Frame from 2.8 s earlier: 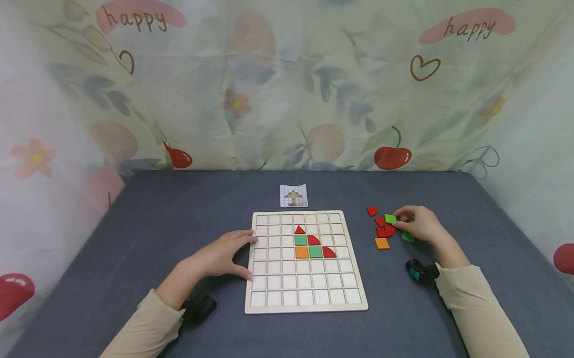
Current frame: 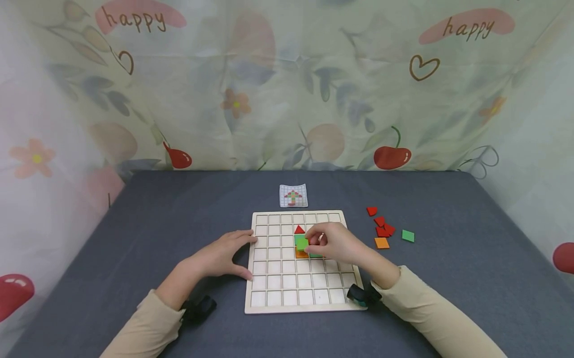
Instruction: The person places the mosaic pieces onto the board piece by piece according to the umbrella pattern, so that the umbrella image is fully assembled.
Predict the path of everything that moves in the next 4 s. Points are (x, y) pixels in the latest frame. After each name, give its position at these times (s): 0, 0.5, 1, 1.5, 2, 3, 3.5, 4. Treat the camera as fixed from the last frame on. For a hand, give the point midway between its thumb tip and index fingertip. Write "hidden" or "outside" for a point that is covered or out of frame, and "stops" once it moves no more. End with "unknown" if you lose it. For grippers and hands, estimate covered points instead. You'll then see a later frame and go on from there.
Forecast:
lime green square tile: (302, 244) (293, 250) (289, 252) stops
right hand: (305, 244) (295, 249) (292, 250) (292, 251) (320, 230) (367, 209) (368, 209) (363, 207)

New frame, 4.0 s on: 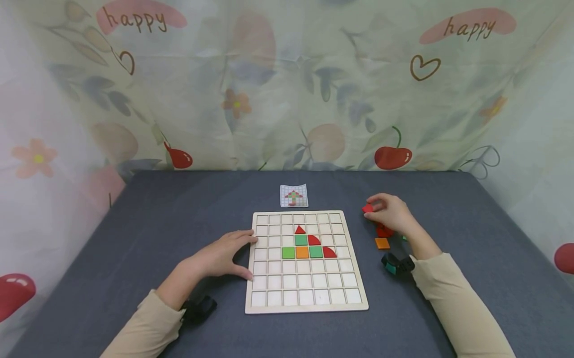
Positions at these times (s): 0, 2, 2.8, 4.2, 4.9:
red quarter-circle tile: (368, 209) (309, 238) (296, 243) (287, 241) (288, 241)
right hand: (363, 207) (312, 228) (296, 243) (286, 241) (287, 239)

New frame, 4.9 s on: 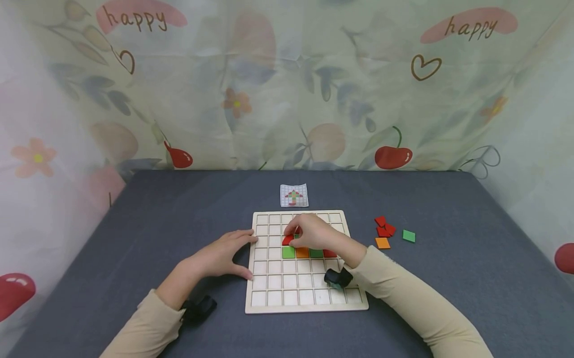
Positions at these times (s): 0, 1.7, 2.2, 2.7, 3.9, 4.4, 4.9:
red quarter-circle tile: (380, 221) (380, 221) (380, 219) (381, 215) (350, 217) (331, 226) (309, 235)
right hand: (288, 239) (375, 215) (375, 219) (375, 213) (345, 215) (329, 226) (308, 232)

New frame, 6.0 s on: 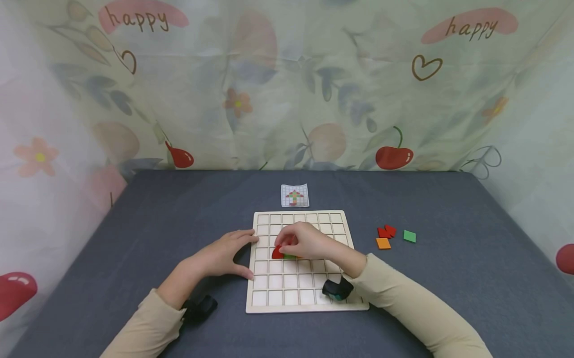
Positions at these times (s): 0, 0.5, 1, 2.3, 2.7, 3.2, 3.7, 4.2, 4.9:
green square tile: (410, 236) (410, 236) (410, 236) (410, 236) (410, 236) (409, 235) (390, 228) (372, 228) (343, 235)
right hand: (280, 246) (279, 248) (279, 248) (371, 220) (394, 228) (399, 235) (382, 227) (364, 225) (340, 235)

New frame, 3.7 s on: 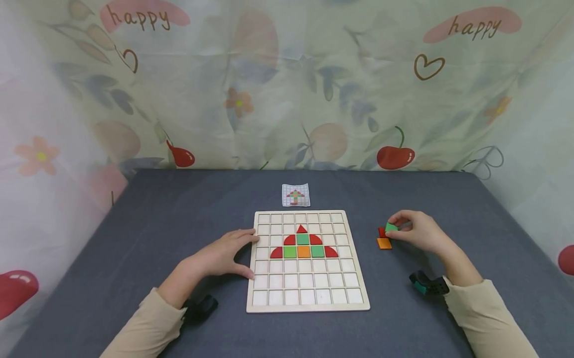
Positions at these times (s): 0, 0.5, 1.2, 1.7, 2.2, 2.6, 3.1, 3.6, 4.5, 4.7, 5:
green square tile: (391, 229) (373, 228) (344, 235) (332, 241) (321, 248) (315, 256) (307, 264) stops
right hand: (383, 227) (365, 225) (341, 235) (329, 242) (320, 248) (315, 256) (306, 263) (304, 264) (343, 239) (359, 237) (373, 239)

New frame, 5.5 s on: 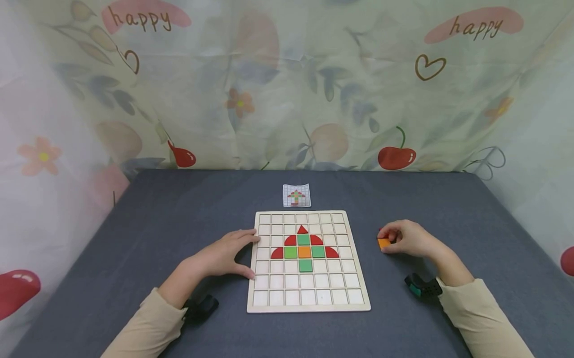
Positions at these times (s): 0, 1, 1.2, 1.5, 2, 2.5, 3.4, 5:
orange square tile: (384, 244) (360, 239) (354, 241) (348, 244) (339, 250) (332, 250) (321, 264) (307, 280)
right hand: (376, 242) (354, 240) (348, 242) (343, 246) (335, 250) (331, 251) (321, 263) (310, 274)

